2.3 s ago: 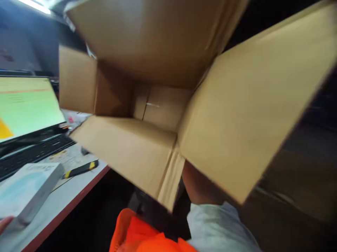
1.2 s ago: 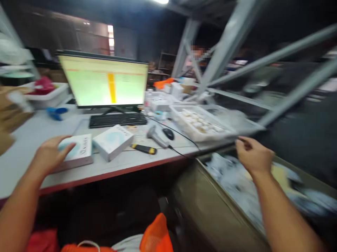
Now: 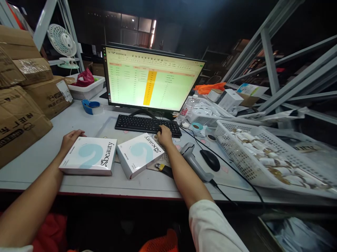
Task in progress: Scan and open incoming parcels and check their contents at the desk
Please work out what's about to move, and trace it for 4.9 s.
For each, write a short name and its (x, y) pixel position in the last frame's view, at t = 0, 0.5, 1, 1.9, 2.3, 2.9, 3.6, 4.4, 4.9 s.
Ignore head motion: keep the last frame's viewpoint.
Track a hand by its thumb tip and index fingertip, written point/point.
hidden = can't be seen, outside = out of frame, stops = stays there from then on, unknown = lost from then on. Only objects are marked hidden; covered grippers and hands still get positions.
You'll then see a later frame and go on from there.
left hand: (85, 131)/(84, 133) (84, 131)/(85, 133) (84, 131)/(85, 134) (85, 132)/(85, 134) (86, 133)/(87, 135) (131, 122)/(131, 121) (147, 133)/(149, 128) (148, 133)/(148, 128) (149, 119)/(148, 118)
right hand: (159, 132)/(159, 126) (154, 132)/(153, 126) (155, 132)/(154, 127) (203, 143)/(201, 138) (204, 158)/(205, 150) (205, 159)/(205, 151) stops

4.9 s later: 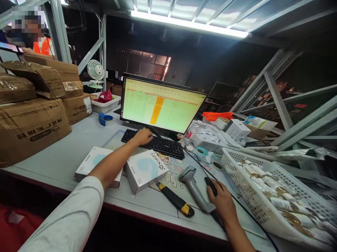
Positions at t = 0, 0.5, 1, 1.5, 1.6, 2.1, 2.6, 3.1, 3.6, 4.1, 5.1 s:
white and blue beauty product box: (97, 165) (97, 165) (97, 165) (97, 165) (97, 165) (100, 166) (87, 154) (120, 167) (129, 172) (141, 176) (140, 174)
white and blue beauty product box: (147, 170) (148, 171) (148, 165) (148, 197) (152, 203) (152, 217) (152, 217) (152, 217) (152, 217) (152, 217) (140, 211)
gray handheld barcode scanner: (195, 189) (195, 189) (190, 185) (189, 181) (191, 176) (161, 155) (180, 166) (181, 175) (180, 178) (180, 178) (165, 145)
left hand: (153, 137)/(152, 137) (143, 199)/(149, 169) (131, 152)/(135, 147) (147, 183)/(137, 162) (146, 187)/(140, 169) (88, 183)/(88, 161) (69, 174)/(73, 169) (95, 177)/(110, 182) (100, 177)/(115, 187) (119, 166)/(116, 188) (130, 199)/(128, 186)
right hand: (209, 186)/(210, 179) (210, 186)/(211, 179) (188, 190)/(193, 184) (187, 184)/(193, 183) (189, 178)/(193, 185) (159, 148)/(167, 164) (178, 166)/(182, 178) (180, 182)/(185, 179) (179, 186)/(183, 181) (179, 187)/(183, 180) (164, 143)/(172, 157)

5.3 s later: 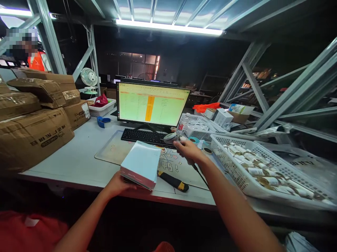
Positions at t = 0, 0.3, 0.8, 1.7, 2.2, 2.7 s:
white and blue beauty product box: (141, 162) (141, 161) (119, 160) (116, 158) hidden hidden
white and blue beauty product box: (140, 182) (139, 180) (130, 175) (127, 178) hidden hidden
gray handheld barcode scanner: (175, 139) (180, 159) (182, 163) stops
left hand: (137, 185)/(135, 176) (131, 178)/(133, 178) (110, 179)/(110, 179) (108, 177)/(106, 181) unknown
right hand: (173, 143)/(176, 151) (179, 163)/(183, 161) (161, 149)/(160, 148) (152, 187)/(150, 183) outside unknown

